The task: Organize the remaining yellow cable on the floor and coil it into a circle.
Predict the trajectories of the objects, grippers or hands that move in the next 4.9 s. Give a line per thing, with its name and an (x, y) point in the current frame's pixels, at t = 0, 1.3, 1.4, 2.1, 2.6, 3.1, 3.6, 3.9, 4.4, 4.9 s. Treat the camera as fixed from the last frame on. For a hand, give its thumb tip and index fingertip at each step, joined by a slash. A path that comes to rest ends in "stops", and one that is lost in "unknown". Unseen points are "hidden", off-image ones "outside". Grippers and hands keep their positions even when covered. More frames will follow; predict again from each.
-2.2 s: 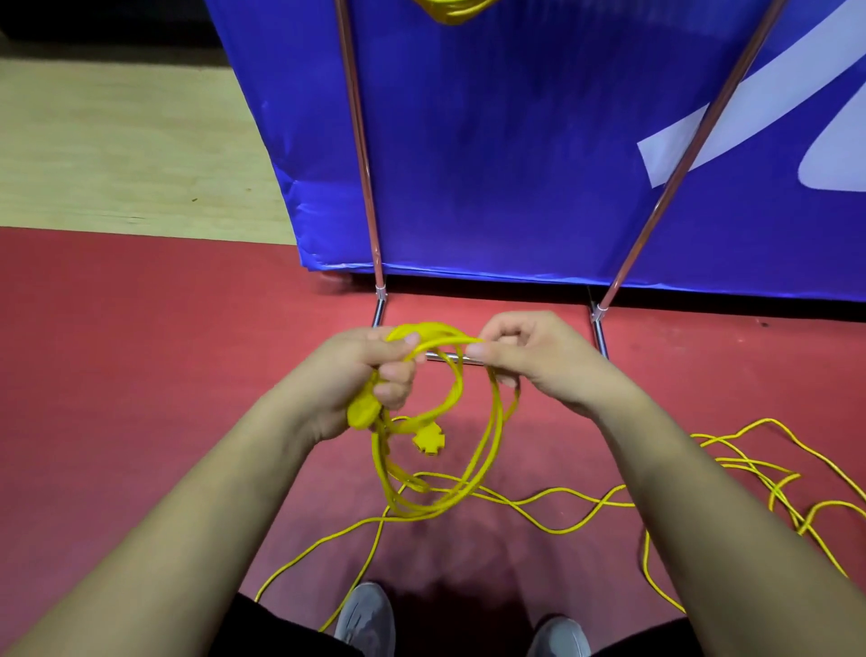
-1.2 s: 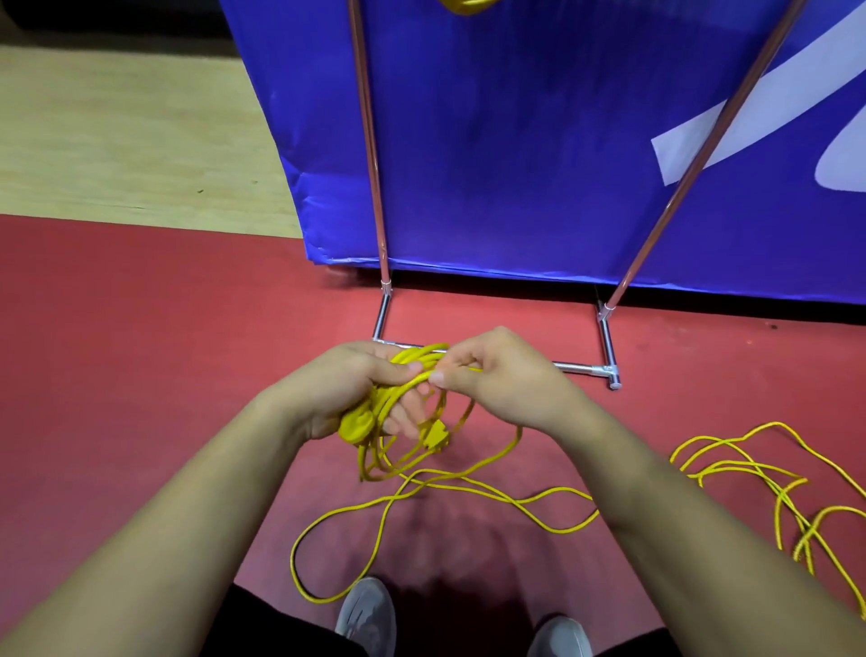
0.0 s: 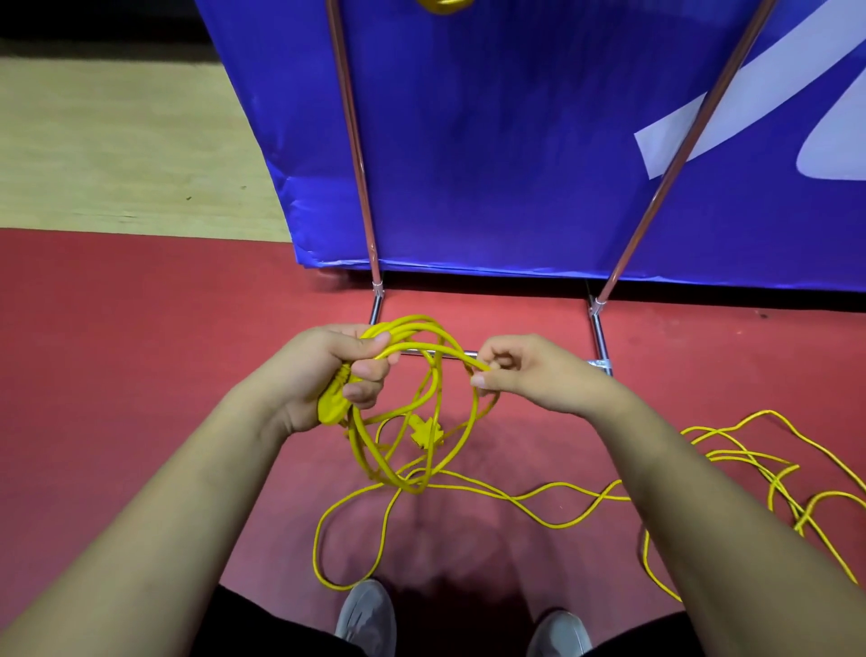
yellow extension cable: (403, 400) (380, 363) (365, 337) (396, 412) (347, 384) (353, 424) (353, 416) (379, 425) (350, 414) (390, 421)
left hand: (393, 345)/(395, 360) (332, 275)/(335, 306) (290, 254)/(299, 289) (422, 356)/(418, 373) (357, 337)/(372, 353) (400, 376)/(408, 392) (383, 372)/(380, 387) (414, 380)/(420, 401) (388, 372)/(398, 384) (420, 377)/(394, 380)
right hand: (468, 385)/(480, 384) (515, 399)/(526, 403) (529, 402)/(541, 407) (441, 342)/(447, 360) (499, 341)/(483, 343) (421, 373)/(416, 379) (481, 362)/(475, 368) (430, 368)/(437, 373) (466, 362)/(471, 372) (429, 388)/(433, 298)

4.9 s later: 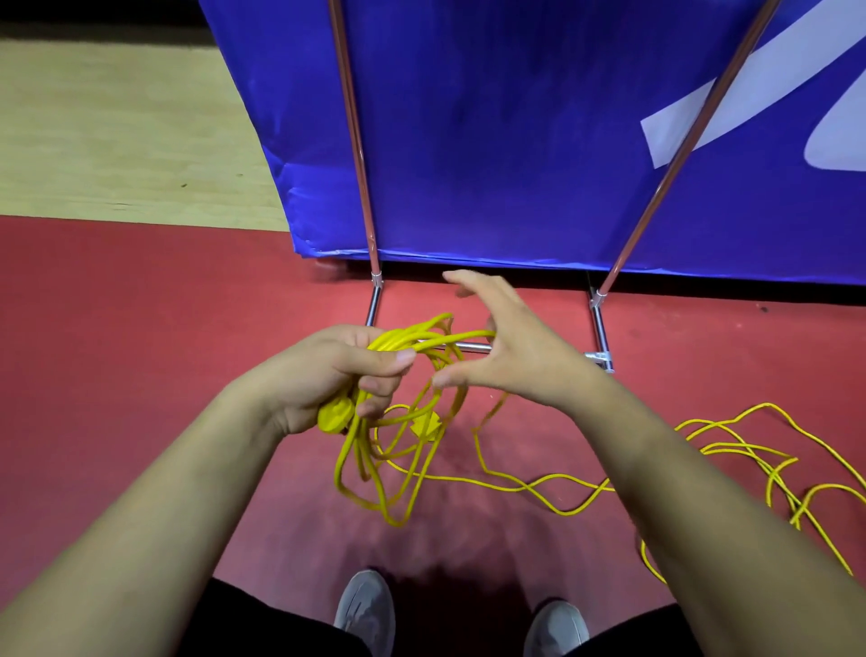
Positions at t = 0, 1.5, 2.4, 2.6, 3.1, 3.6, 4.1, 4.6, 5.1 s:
yellow extension cable: (392, 413) (426, 402) (355, 341) (321, 328) (391, 388) (355, 393) (400, 412) (398, 379) (371, 403)
left hand: (423, 368)/(397, 371) (367, 312)/(351, 327) (321, 261)/(320, 283) (285, 252)/(287, 275) (421, 340)/(416, 354) (388, 349)/(391, 359) (418, 373)/(427, 384) (376, 318)/(380, 329) (378, 359)/(391, 376)
right hand: (432, 379)/(437, 287) (517, 364)/(522, 358) (521, 386)/(533, 393) (545, 406)/(552, 402) (445, 335)/(452, 344) (482, 348)/(476, 354) (442, 340)/(441, 346) (485, 373)/(499, 382) (469, 368)/(488, 382)

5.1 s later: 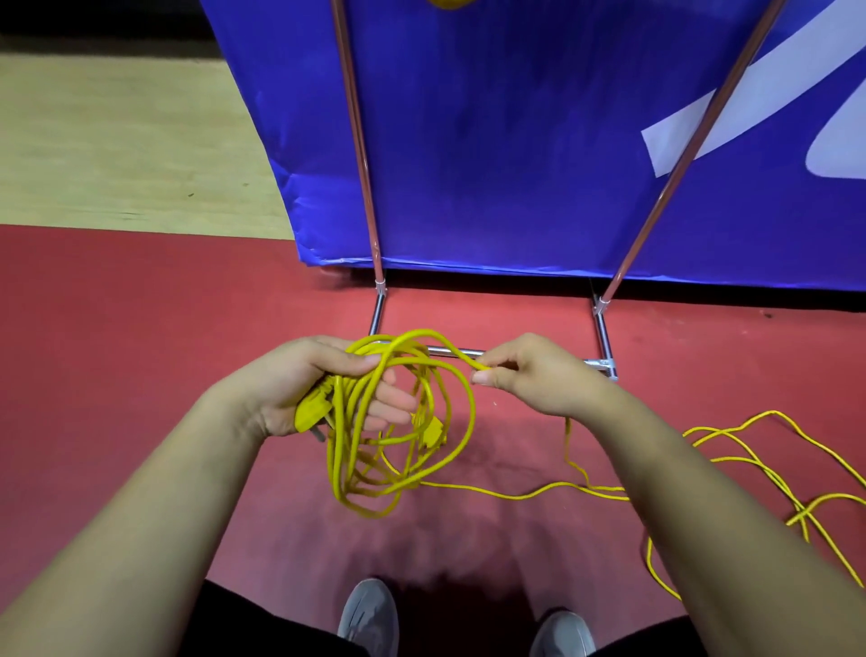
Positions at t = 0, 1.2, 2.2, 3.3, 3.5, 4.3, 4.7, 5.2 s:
yellow extension cable: (376, 413) (378, 415) (420, 410) (372, 364) (352, 360) (385, 395) (365, 388) (392, 409)
left hand: (383, 370)/(396, 387) (392, 369)/(396, 377) (393, 371)/(411, 352) (349, 297)/(339, 317) (332, 284)/(349, 296) (412, 361)/(409, 365) (391, 354)/(388, 361) (389, 342)/(377, 339)
right hand: (473, 377)/(491, 391) (498, 351)/(484, 356) (501, 369)/(497, 362) (524, 375)/(530, 391) (510, 375)/(516, 380) (444, 345)/(445, 355) (495, 341)/(491, 345) (472, 380)/(482, 387)

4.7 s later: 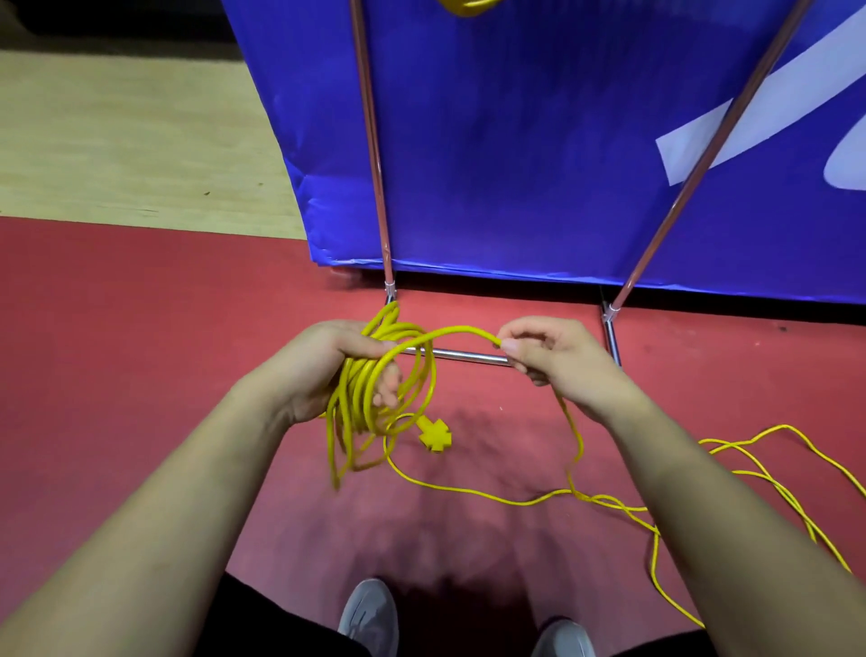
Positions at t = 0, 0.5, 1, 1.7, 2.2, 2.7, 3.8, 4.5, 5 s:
yellow extension cable: (372, 389) (398, 410) (390, 432) (386, 424) (400, 427) (348, 360) (350, 396) (398, 389) (399, 421)
left hand: (399, 356)/(396, 362) (397, 343)/(385, 340) (420, 385)/(426, 395) (385, 354)/(401, 361) (408, 351)/(403, 360) (321, 277)/(324, 292) (371, 339)/(393, 358) (413, 334)/(424, 347) (418, 352)/(399, 356)
right hand: (503, 346)/(498, 350) (479, 384)/(488, 391) (421, 379)/(427, 386) (475, 361)/(479, 374) (475, 364)/(478, 370) (546, 423)/(558, 425) (512, 341)/(496, 349) (429, 339)/(442, 359) (440, 398)/(457, 360)

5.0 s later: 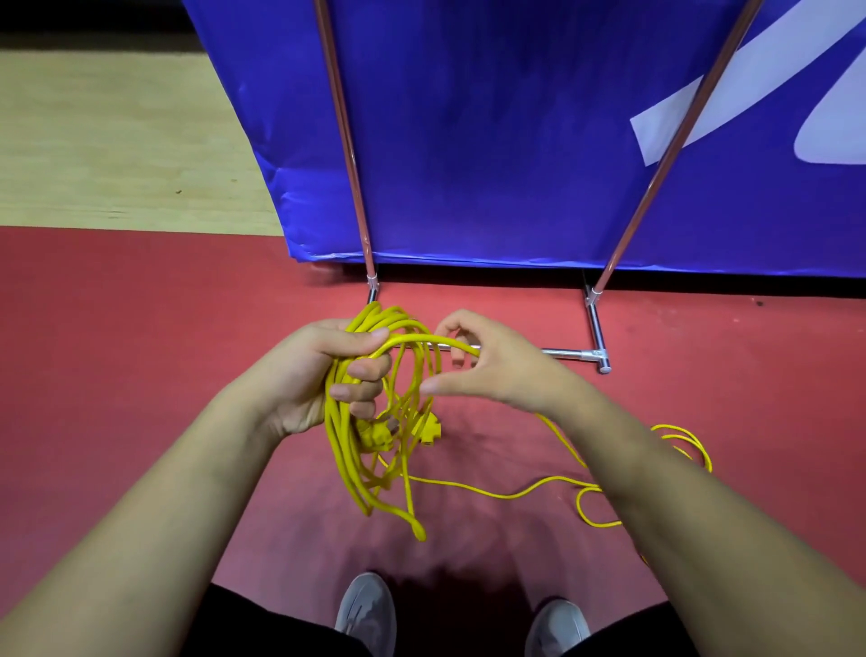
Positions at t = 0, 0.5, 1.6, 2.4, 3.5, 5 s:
yellow extension cable: (379, 413) (386, 423) (384, 423) (343, 384) (375, 422) (369, 421)
left hand: (394, 341)/(375, 347) (406, 371)/(372, 369) (396, 346)/(372, 361) (366, 315)/(377, 332) (398, 355)/(401, 370) (385, 370)/(388, 373)
right hand: (421, 388)/(437, 348) (427, 377)/(423, 314) (435, 385)/(439, 353) (448, 405)/(454, 415) (397, 364)/(418, 378) (469, 350)/(475, 354)

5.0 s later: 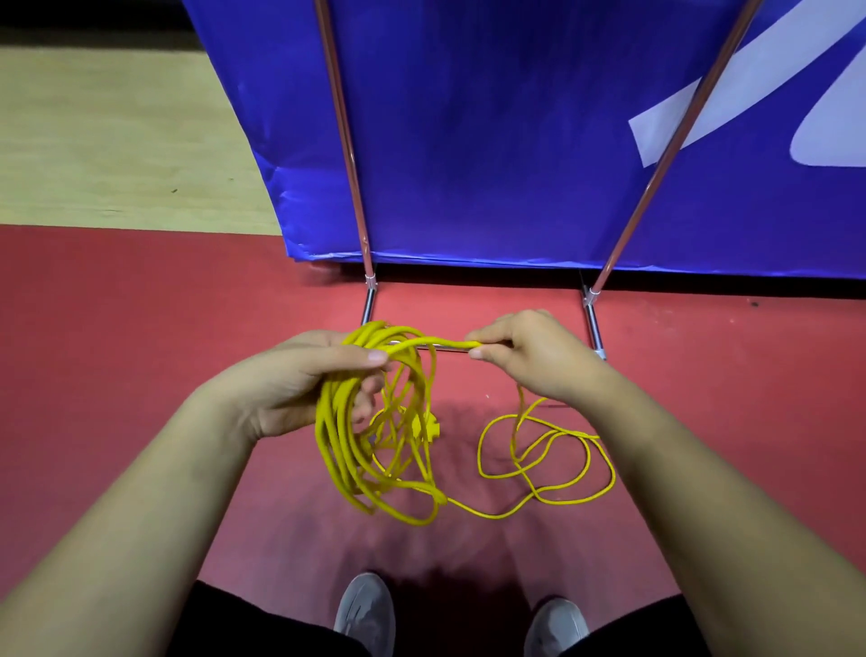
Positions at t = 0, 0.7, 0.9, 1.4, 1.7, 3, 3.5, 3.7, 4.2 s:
yellow extension cable: (372, 420) (400, 443) (403, 433) (324, 381) (322, 393) (339, 373) (395, 424) (411, 422) (366, 425)
left hand: (390, 370)/(392, 372) (413, 389)/(381, 380) (419, 383)/(404, 386) (327, 302)/(321, 328) (332, 321)/(324, 327) (357, 335)/(354, 352) (406, 359)/(416, 375) (436, 375)/(448, 388) (394, 365)/(399, 375)
right hand: (471, 349)/(477, 353) (433, 381)/(430, 349) (455, 371)/(455, 343) (515, 400)/(529, 403) (505, 349)/(511, 352) (498, 373)/(503, 382) (468, 360)/(473, 380) (435, 385)/(445, 398) (487, 330)/(478, 350)

